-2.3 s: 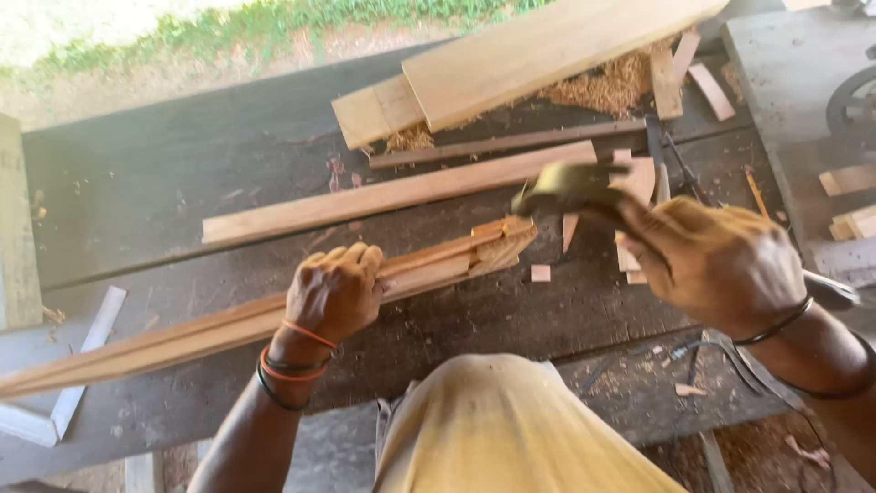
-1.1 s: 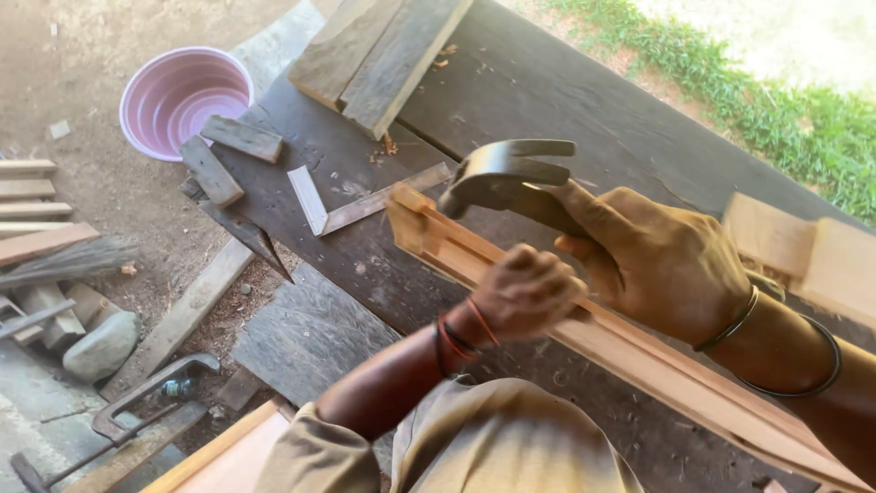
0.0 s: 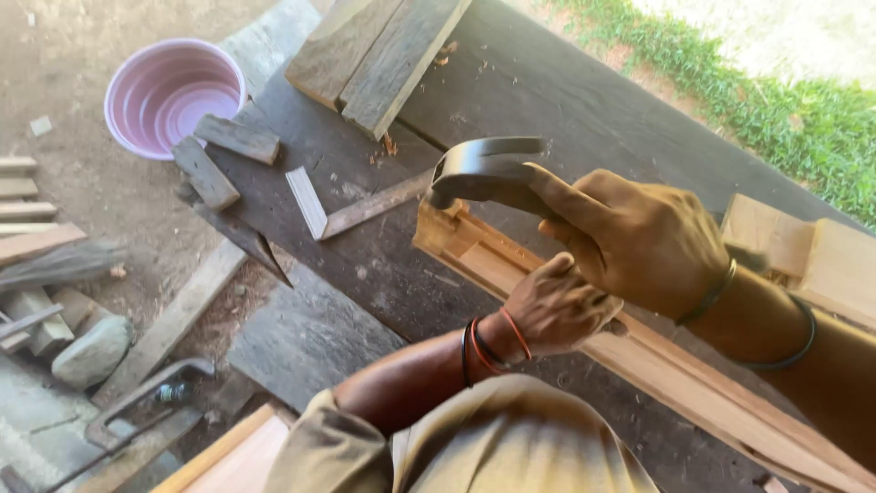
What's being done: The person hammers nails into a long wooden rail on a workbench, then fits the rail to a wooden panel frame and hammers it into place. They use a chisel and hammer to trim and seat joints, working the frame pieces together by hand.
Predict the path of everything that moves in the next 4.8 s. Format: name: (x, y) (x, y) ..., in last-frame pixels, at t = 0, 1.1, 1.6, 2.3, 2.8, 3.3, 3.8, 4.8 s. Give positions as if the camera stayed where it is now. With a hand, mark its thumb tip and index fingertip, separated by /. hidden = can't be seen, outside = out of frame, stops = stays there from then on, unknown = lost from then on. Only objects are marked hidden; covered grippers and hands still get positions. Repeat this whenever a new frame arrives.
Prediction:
claw hammer: (547, 199) (553, 227) (557, 236) (568, 230) (582, 180) (677, 204) outside outside
long wooden framed panel: (602, 336) (609, 352) (619, 362) (620, 350) (618, 343) (623, 359) (647, 344) (788, 422)
left hand: (624, 333)/(611, 306) (627, 338)/(616, 321) (638, 353)/(625, 323) (624, 338)/(619, 320) (629, 342)/(609, 325) (626, 353)/(612, 328) (740, 424)/(727, 398) outside/(872, 460)
right hand: (549, 232)/(524, 179) (553, 234)/(546, 187) (566, 252)/(536, 200) (560, 243)/(528, 198) (567, 242)/(562, 187) (658, 251)/(676, 183) outside outside

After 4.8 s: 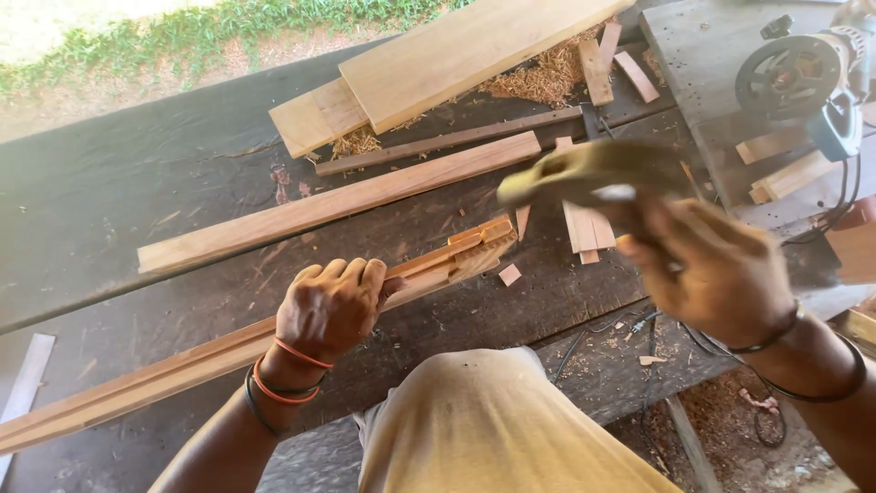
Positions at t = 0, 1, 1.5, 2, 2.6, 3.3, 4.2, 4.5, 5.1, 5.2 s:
claw hammer: (643, 216) (609, 233) (617, 217) (604, 246) (610, 208) (612, 222) (189, 311) outside (25, 399) (55, 383)
long wooden framed panel: (253, 349) (240, 363) (243, 352) (239, 358) (228, 351) (234, 346) (291, 358) (284, 365) (294, 355) (289, 364)
left hand: (405, 282)/(370, 284) (400, 286)/(366, 293) (398, 282)/(364, 288) (400, 282)/(366, 290) (392, 274)/(357, 280) (403, 273)/(370, 278) (268, 348)/(237, 357) (270, 342)/(242, 336) (275, 331)/(259, 322) (262, 341)/(246, 327)
right hand: (630, 225)/(642, 182) (595, 262)/(576, 213) (602, 243)/(595, 208) (585, 263)/(562, 216) (599, 232)/(592, 197) (588, 245)/(586, 193) (214, 329)/(163, 295) outside (69, 403)/outside (94, 394)/outside

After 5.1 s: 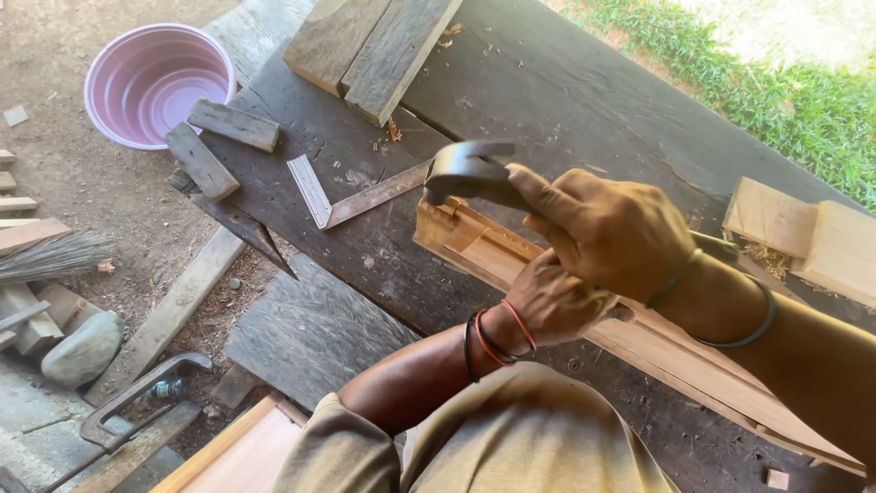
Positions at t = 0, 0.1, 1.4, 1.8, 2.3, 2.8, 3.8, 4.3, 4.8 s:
claw hammer: (534, 199) (540, 202) (546, 160) (550, 177) (681, 163) outside outside outside outside
long wooden framed panel: (616, 336) (619, 343) (624, 339) (631, 341) (636, 351) (661, 369) (625, 412) (591, 420) (637, 433)
left hand: (620, 303)/(615, 283) (613, 304)/(614, 281) (617, 304)/(603, 296) (628, 321)/(603, 300) (626, 330)/(605, 305) (636, 370)/(629, 347) (725, 446)/(664, 430) (705, 463)/(649, 448) (734, 482)/(661, 458)
right hand: (530, 224)/(516, 162) (532, 229)/(509, 173) (543, 200)/(533, 141) (540, 219)/(528, 153) (676, 197)/(695, 151) outside outside (762, 450)/(734, 451) (777, 452)/(773, 452)

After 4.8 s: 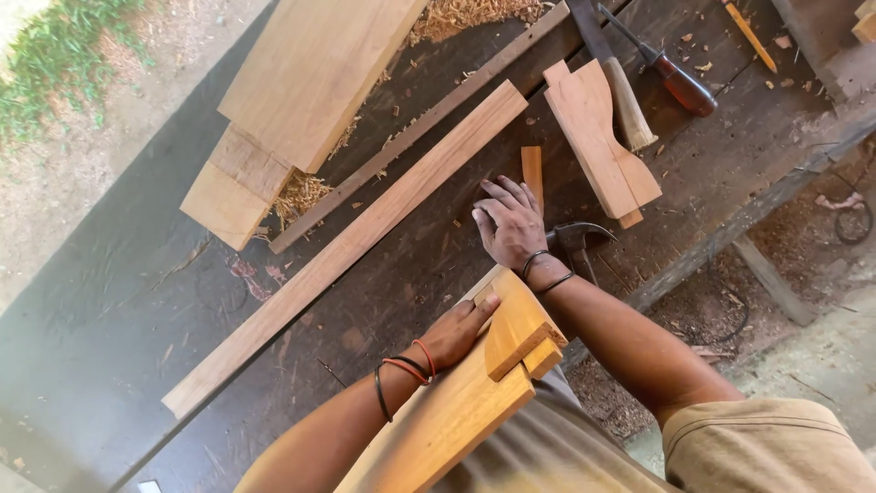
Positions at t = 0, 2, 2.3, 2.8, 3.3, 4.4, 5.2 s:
long wooden framed panel: (431, 404) outside outside outside outside outside outside
left hand: (492, 297)/(478, 320) outside outside outside outside outside outside
right hand: (478, 211)/(480, 207) outside outside outside outside outside outside

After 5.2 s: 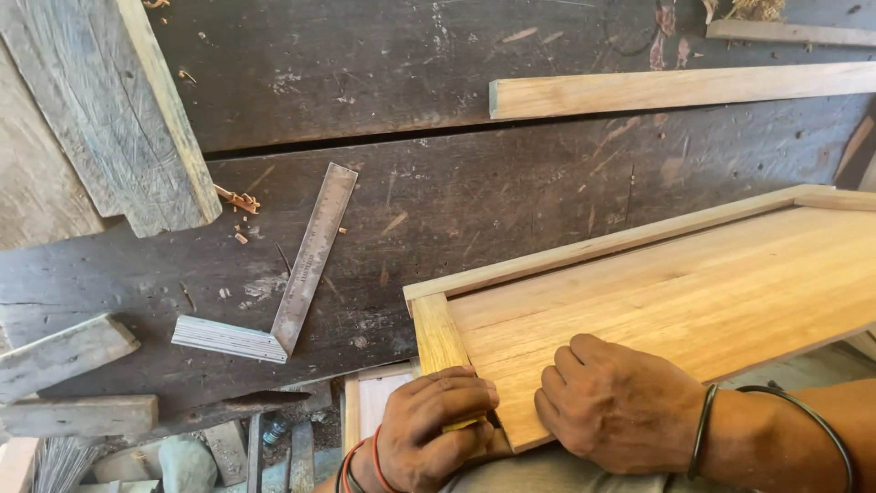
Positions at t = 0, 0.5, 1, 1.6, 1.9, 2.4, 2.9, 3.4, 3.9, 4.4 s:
claw hammer: hidden hidden outside (839, 222) outside outside outside outside outside (833, 297)
long wooden framed panel: (657, 301) (697, 332) (737, 290) outside outside outside outside outside outside outside
left hand: (505, 448)/(484, 427) (502, 444)/(490, 423) (502, 409)/(511, 387) outside outside outside outside outside outside outside

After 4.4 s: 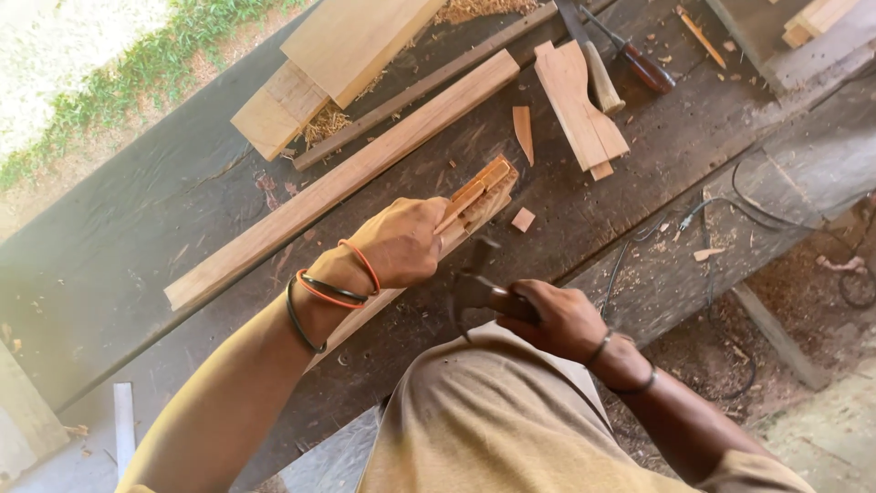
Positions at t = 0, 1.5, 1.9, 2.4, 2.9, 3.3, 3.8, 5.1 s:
claw hammer: (509, 301) (475, 294) (531, 272) (614, 184) (594, 157) (582, 161) (582, 130) (584, 152)
long wooden framed panel: (349, 322) (352, 329) (345, 337) (312, 352) (294, 366) (277, 373) stops
left hand: (435, 237)/(436, 227) (437, 226)/(445, 216) (432, 232)/(438, 221) (474, 206)/(440, 213) (474, 217)/(442, 218) (461, 219)/(430, 220) stops
right hand: (506, 319)/(517, 287) (468, 312)/(478, 269) (515, 282)/(522, 248) (601, 207)/(600, 183) (579, 175)/(581, 145) (567, 187)/(575, 165) (575, 172)/(568, 144) (577, 171)/(571, 141)

